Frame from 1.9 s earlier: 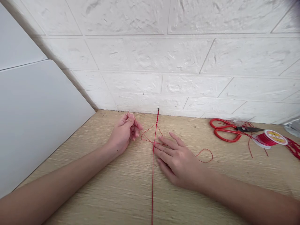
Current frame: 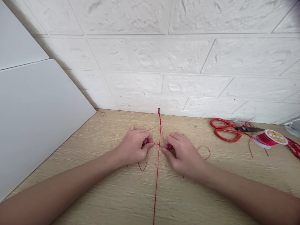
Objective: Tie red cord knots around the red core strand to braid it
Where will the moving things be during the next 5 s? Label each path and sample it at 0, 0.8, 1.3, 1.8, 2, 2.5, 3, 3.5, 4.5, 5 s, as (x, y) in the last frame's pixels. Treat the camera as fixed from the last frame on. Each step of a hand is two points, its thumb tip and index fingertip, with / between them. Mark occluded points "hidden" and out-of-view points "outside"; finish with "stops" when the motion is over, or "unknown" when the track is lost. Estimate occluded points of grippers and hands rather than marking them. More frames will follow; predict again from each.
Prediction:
left hand: (153, 144)/(149, 146) (156, 150)/(152, 150) (154, 143)/(152, 146) (154, 145)/(152, 144) (155, 147)/(150, 147) (154, 145)/(151, 147) (155, 145)/(152, 147) (149, 145)/(153, 145) (154, 144)/(152, 146) (151, 141)/(153, 140)
right hand: (166, 150)/(167, 152) (165, 151)/(167, 153) (165, 150)/(164, 153) (165, 156)/(157, 153) (165, 155)/(159, 154) (164, 155)/(158, 150) (166, 153)/(160, 151) (170, 158)/(165, 156) (168, 156)/(170, 158) (170, 155)/(171, 156)

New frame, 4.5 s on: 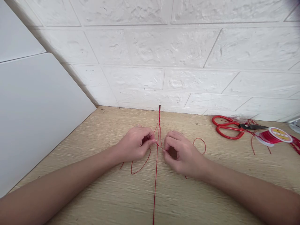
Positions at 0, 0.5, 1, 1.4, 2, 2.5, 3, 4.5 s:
red braiding cord: (159, 145) (158, 144) (158, 144) (158, 144) (159, 143) (158, 143) (158, 141) (159, 138)
left hand: (154, 140)/(152, 143) (151, 137)/(154, 137) (154, 142)/(151, 143) (152, 143)/(150, 144) (154, 143)/(152, 144) (155, 138)/(154, 137) (151, 137)/(156, 136) (151, 132)/(155, 128)
right hand: (168, 152)/(170, 155) (171, 152)/(172, 152) (164, 147)/(166, 148) (166, 148)/(167, 150) (164, 146)/(165, 148) (165, 142)/(162, 136) (171, 142)/(160, 135) (172, 142)/(162, 134)

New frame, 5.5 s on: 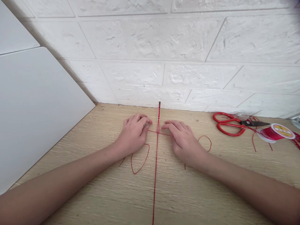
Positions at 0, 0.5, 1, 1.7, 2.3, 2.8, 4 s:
red braiding cord: (158, 133) (159, 130) (158, 129) (158, 128) (159, 124) (159, 122) (158, 120)
left hand: (147, 126)/(152, 124) (143, 125)/(150, 123) (152, 135)/(159, 129) (156, 139)/(160, 132) (159, 139)/(158, 126) (157, 137)/(157, 123) (153, 123)/(157, 115)
right hand: (177, 140)/(162, 130) (179, 137)/(165, 128) (169, 140)/(161, 135) (166, 142)/(161, 137) (165, 142)/(163, 134) (165, 141)/(164, 133) (165, 126)/(161, 117)

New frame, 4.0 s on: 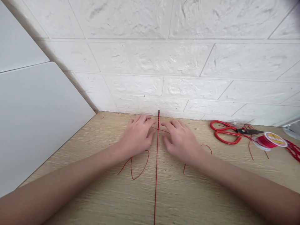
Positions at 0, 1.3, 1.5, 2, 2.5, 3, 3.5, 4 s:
left hand: (153, 132)/(157, 124) (155, 129)/(157, 131) (155, 129)/(156, 132) (155, 129)/(155, 132) (155, 128)/(154, 131) (154, 127)/(152, 131) (154, 127)/(150, 135) (153, 129)/(149, 135)
right hand: (165, 135)/(162, 126) (160, 131)/(161, 133) (162, 131)/(162, 133) stops

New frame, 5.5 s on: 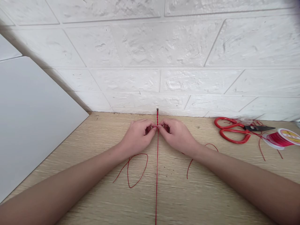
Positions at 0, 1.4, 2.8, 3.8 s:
left hand: (156, 128)/(156, 133) (156, 130)/(158, 133) (158, 139)/(158, 140) (156, 130)/(155, 130)

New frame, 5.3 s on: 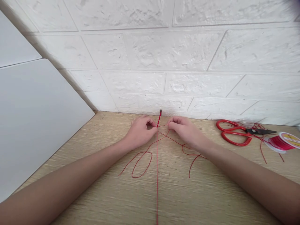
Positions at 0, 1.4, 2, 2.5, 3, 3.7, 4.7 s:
left hand: (155, 128)/(155, 129) (159, 121)/(157, 118) (160, 123)/(156, 122) (158, 121)/(155, 120) (159, 123)/(156, 125) stops
right hand: (169, 126)/(170, 129) (182, 163)/(169, 153) (157, 157)/(156, 151) (223, 146)/(219, 142) (235, 134)/(242, 137) (221, 136)/(221, 136) (211, 137)/(210, 136)

